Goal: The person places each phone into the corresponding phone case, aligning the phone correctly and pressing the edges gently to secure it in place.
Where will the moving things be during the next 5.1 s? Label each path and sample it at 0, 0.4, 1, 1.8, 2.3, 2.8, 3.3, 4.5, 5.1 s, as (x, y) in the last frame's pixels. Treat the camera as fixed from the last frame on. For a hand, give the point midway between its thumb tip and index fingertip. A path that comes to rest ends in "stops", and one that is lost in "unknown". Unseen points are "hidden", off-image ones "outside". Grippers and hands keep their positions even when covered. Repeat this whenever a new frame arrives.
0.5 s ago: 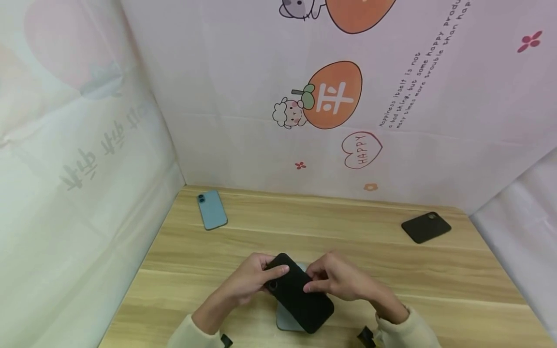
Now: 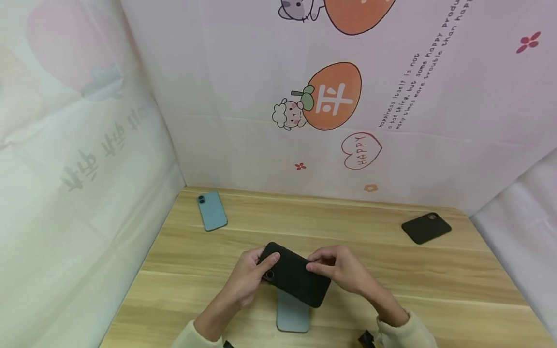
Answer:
phone in a black case: (295, 275) (289, 263) (290, 262) (290, 259) (284, 253) (284, 254) (285, 255) (269, 278) (255, 285)
left hand: (288, 256) (279, 246) (279, 246) (277, 244) (271, 240) (271, 240) (271, 241) (264, 269) (252, 277)
right hand: (312, 267) (319, 254) (320, 253) (318, 258) (312, 271) (313, 271) (314, 270) (282, 279) (268, 288)

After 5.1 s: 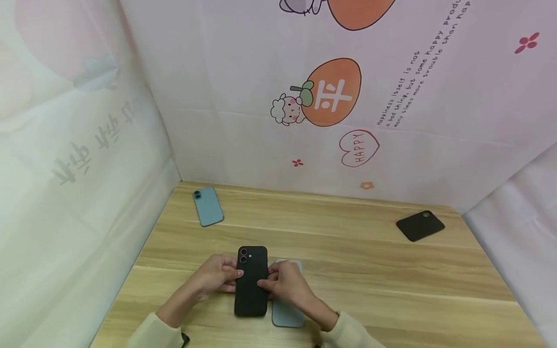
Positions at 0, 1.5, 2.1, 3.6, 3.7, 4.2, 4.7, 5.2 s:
black phone case: (420, 225) (420, 225) (420, 225) (419, 225) (420, 225) (421, 228) (416, 229) (414, 236)
left hand: (248, 274) (239, 260) (210, 220) (215, 209) (214, 210) (207, 211) (207, 209) (206, 206)
right hand: (265, 284) (275, 263) (377, 227) (424, 222) (424, 223) (428, 230) (423, 232) (420, 237)

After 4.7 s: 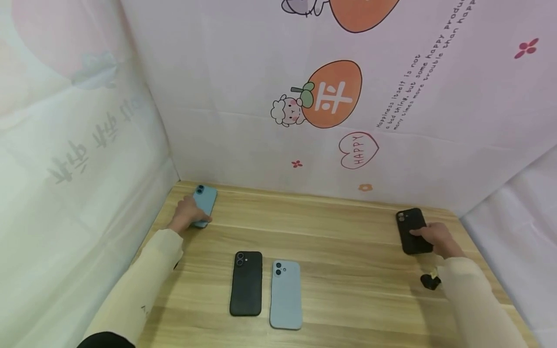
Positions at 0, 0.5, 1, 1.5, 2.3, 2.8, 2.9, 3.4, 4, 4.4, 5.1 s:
light blue phone: (204, 206) (203, 209) (211, 203) (244, 229) (272, 262) (279, 265) (280, 264) hidden hidden hidden hidden
black phone case: (414, 231) (413, 238) (390, 241) (360, 237) (299, 252) (286, 254) (284, 255) (281, 258) (288, 271) stops
left hand: (205, 209) (204, 206) (210, 199) (248, 219) (279, 248) (282, 243) (283, 243) (284, 245) (295, 257) stops
right hand: (421, 234) (418, 240) (394, 240) (364, 234) (303, 247) (290, 250) (288, 250) (298, 247) (299, 231) (298, 237) (303, 236)

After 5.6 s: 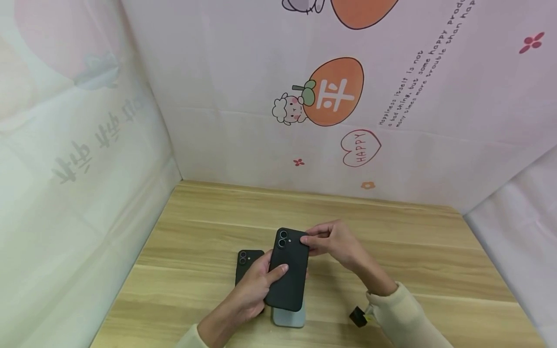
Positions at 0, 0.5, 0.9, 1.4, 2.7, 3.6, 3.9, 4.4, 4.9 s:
black phone case: (288, 270) (288, 270) (290, 271) (289, 270) (288, 263) (285, 257) stops
left hand: (295, 257) (296, 257) (295, 257) (291, 250) (282, 245) (275, 244) stops
right hand: (307, 241) (307, 241) (310, 242) (307, 242) (305, 273) (315, 248) (317, 247) (319, 249) (313, 254)

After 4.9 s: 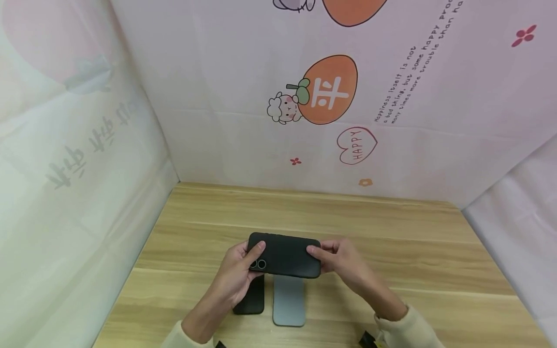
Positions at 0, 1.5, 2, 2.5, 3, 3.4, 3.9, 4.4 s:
black phone case: (285, 255) (279, 252) (278, 269) (273, 277) (256, 265) (230, 272) (211, 277) hidden
left hand: (272, 241) (266, 239) (270, 248) (268, 254) (251, 264) (227, 270) (210, 276) unknown
right hand: (311, 253) (304, 269) (301, 267) (284, 273) (269, 269) (246, 278) (229, 280) unknown

